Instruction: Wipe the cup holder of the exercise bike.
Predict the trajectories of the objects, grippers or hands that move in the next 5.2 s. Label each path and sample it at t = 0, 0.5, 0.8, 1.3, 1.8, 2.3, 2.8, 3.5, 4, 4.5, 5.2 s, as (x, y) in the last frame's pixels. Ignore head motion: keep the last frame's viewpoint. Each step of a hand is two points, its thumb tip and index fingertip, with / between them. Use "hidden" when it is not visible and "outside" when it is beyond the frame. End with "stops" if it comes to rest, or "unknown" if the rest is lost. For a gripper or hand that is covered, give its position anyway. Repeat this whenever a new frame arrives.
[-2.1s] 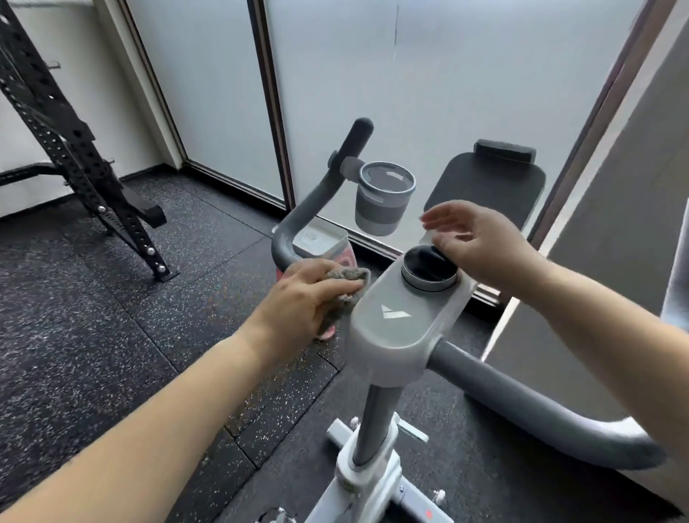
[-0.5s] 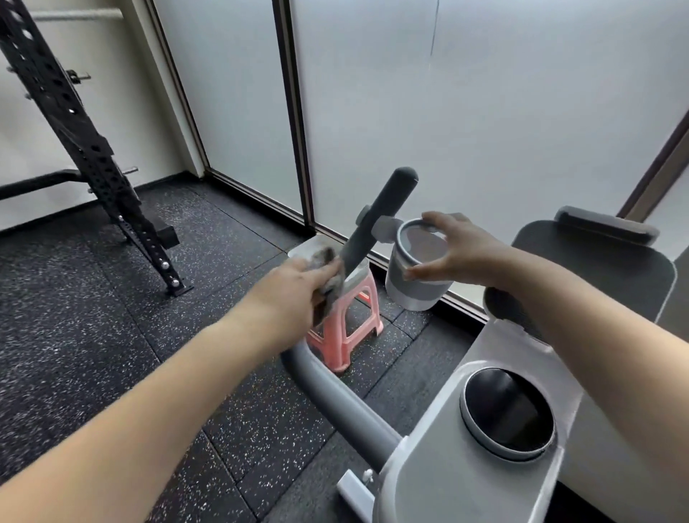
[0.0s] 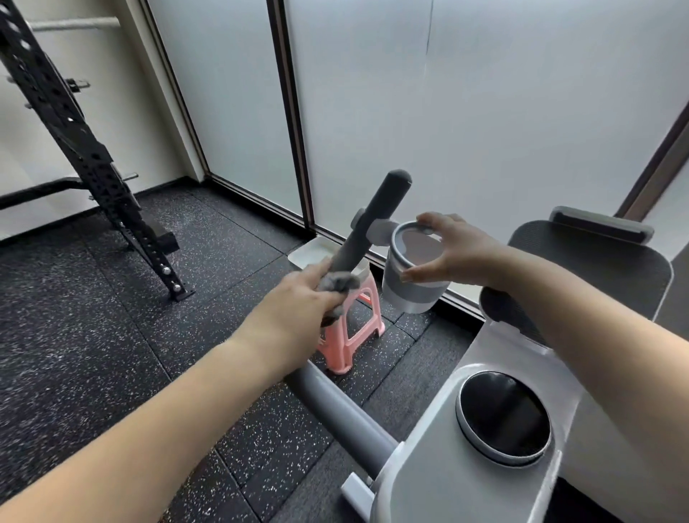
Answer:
gray cleaning rag: (337, 289) (385, 208) (355, 251) (364, 234) (413, 183) (395, 213) (369, 256) (334, 289) (321, 378) (363, 437) (354, 406)
left hand: (334, 304)/(360, 283) (385, 212)/(366, 175) (358, 231)/(352, 226) (367, 217)/(358, 204) (412, 176)/(417, 171) (387, 201)/(382, 160) (376, 234)/(367, 220) (332, 273)/(335, 246) (317, 375)/(343, 335) (340, 447)/(381, 404) (372, 397)/(361, 395)

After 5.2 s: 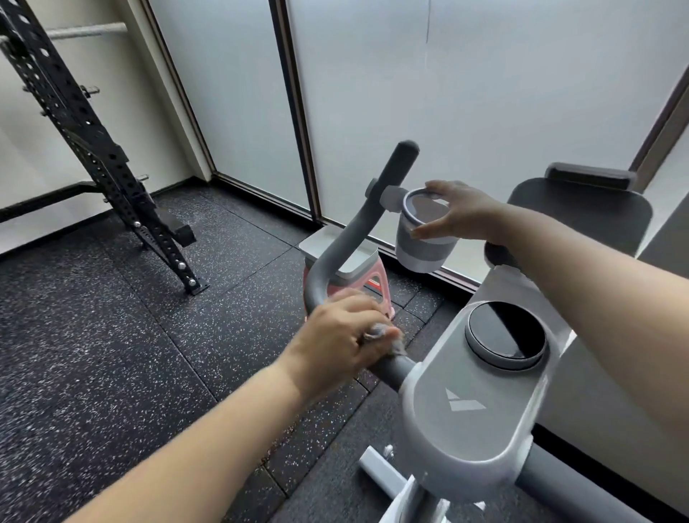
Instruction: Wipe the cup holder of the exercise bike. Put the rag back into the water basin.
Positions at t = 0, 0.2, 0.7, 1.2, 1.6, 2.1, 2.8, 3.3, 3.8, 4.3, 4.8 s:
gray cleaning rag: (381, 336) (341, 301) (340, 308) (401, 278) (667, 384) hidden hidden hidden hidden hidden hidden
left hand: (397, 325)/(386, 331) (356, 288)/(345, 303) (361, 296)/(353, 303) (379, 197)/(410, 222) (590, 252)/(650, 275) unknown
right hand: (412, 232)/(426, 183) (414, 230)/(429, 181) (417, 230)/(430, 183) (436, 212)/(419, 224) outside unknown

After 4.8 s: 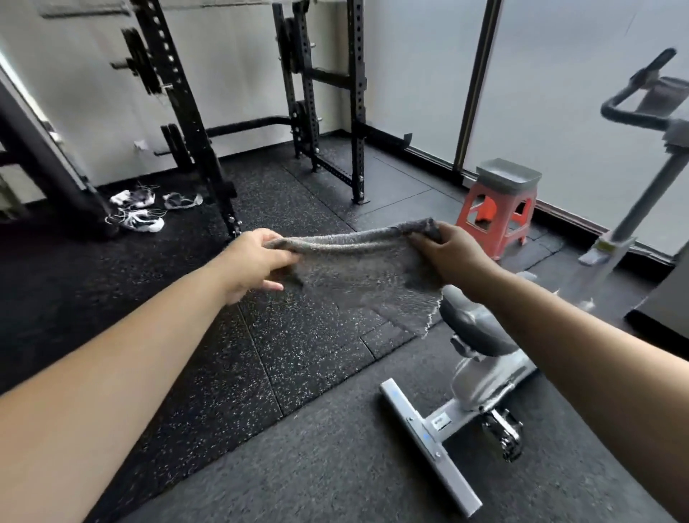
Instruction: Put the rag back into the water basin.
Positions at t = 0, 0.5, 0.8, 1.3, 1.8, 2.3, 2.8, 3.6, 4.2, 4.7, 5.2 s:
gray cleaning rag: (361, 273) (309, 225) (297, 195) (333, 149) (358, 127) (392, 105) (447, 93) (494, 86) (518, 118) (512, 159) (507, 171)
left hand: (301, 257)/(294, 249) (259, 224)/(261, 184) (257, 175)/(255, 170) (310, 116)/(303, 119) (350, 76)/(361, 99) (387, 94)/(388, 97) (444, 92)/(446, 90) (497, 77)/(499, 77) (512, 117)/(522, 110) (505, 159)/(517, 152) (501, 173)/(509, 165)
right hand: (407, 235)/(411, 242) (353, 208)/(342, 185) (340, 178)/(340, 175) (363, 127)/(361, 133) (370, 95)/(361, 112) (395, 102)/(405, 101) (455, 83)/(454, 81) (494, 79)/(506, 94) (523, 119)/(528, 114) (510, 161)/(522, 161) (505, 173)/(517, 168)

